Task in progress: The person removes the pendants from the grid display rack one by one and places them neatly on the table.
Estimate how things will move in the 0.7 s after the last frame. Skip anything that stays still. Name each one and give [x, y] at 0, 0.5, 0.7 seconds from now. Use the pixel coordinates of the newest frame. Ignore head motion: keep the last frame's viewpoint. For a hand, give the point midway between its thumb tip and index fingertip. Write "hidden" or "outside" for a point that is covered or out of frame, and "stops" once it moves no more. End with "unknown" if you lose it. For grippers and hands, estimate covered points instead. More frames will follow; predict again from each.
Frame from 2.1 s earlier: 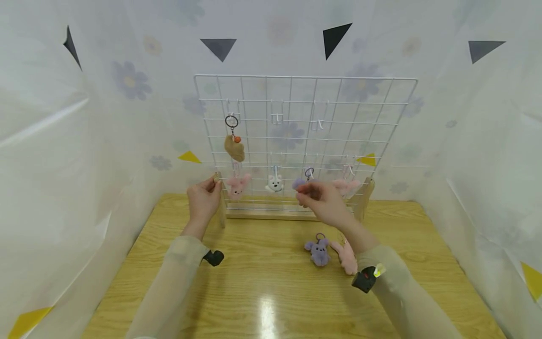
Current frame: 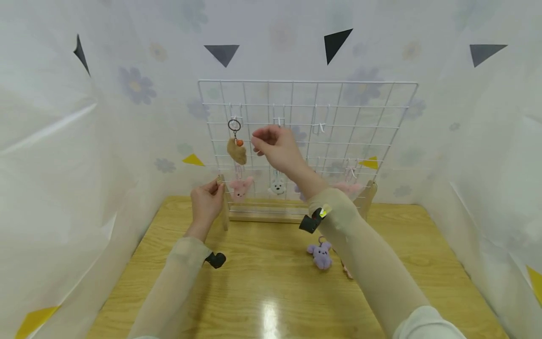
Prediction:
right hand: [254, 139] [242, 128] [239, 127]

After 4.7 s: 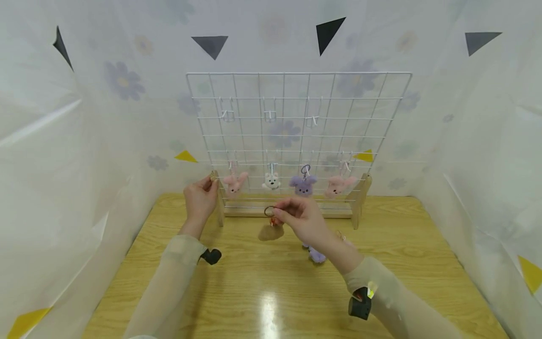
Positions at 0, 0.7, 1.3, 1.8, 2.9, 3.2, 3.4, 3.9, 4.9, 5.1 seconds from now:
brown capybara plush keychain: [271, 231] [282, 244] [285, 258] [290, 266] [288, 253] stops
right hand: [276, 212] [287, 229] [291, 245] [297, 251] [290, 234] [288, 234] [287, 233] [291, 229] [319, 199] [328, 193]

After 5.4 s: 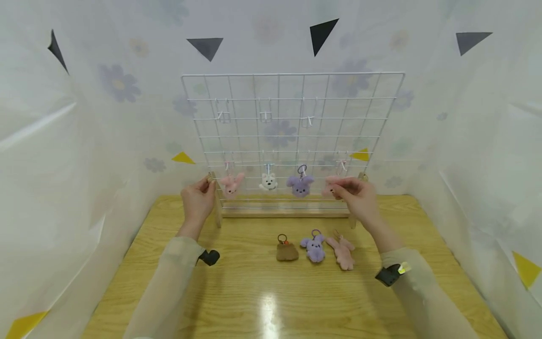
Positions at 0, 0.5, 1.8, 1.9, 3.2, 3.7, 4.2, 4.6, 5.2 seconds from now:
pink bunny plush keychain: [333, 186] [333, 186] [333, 186] [335, 186] [338, 192] [334, 201] [327, 208] [315, 214] [297, 223]
right hand: [335, 186] [348, 178] [344, 168] [345, 167] [349, 173] [346, 181] [336, 189] [325, 196] [306, 208]

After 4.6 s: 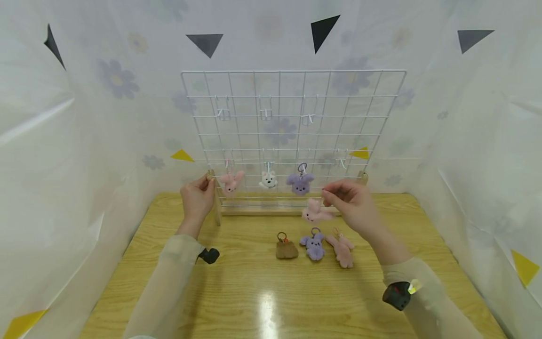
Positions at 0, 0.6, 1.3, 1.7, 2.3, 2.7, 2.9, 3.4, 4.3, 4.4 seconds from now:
pink bunny plush keychain: [316, 213] [298, 222] [278, 242] [267, 251] [261, 255] [258, 250] [258, 249] [256, 248] stops
right hand: [325, 195] [306, 206] [281, 225] [268, 237] [260, 240] [260, 233] [260, 230] [259, 227] [275, 210] [280, 205]

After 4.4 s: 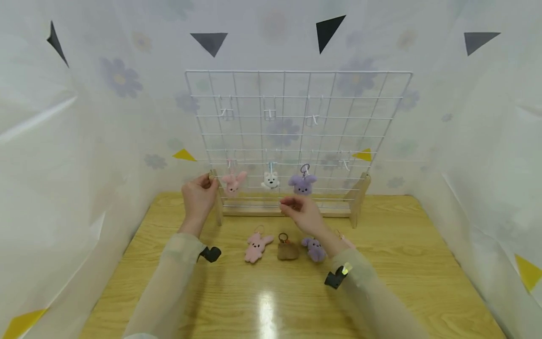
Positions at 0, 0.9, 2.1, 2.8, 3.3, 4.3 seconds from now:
purple bunny plush keychain: [302, 186] [302, 186] [302, 187] [301, 188] [303, 191] [304, 202]
right hand: [282, 206] [315, 174] [310, 170] [311, 169] [312, 172] [312, 184]

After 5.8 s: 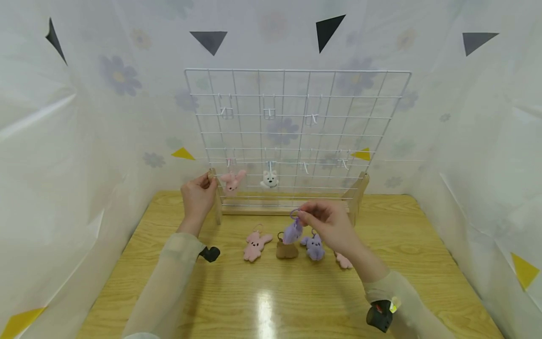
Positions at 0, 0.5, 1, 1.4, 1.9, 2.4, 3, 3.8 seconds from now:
purple bunny plush keychain: [292, 233] [302, 247] [318, 254] [325, 265] [334, 277] [336, 295] [337, 297] [330, 282]
right hand: [301, 215] [313, 229] [331, 239] [337, 251] [345, 265] [349, 281] [347, 278] [335, 259]

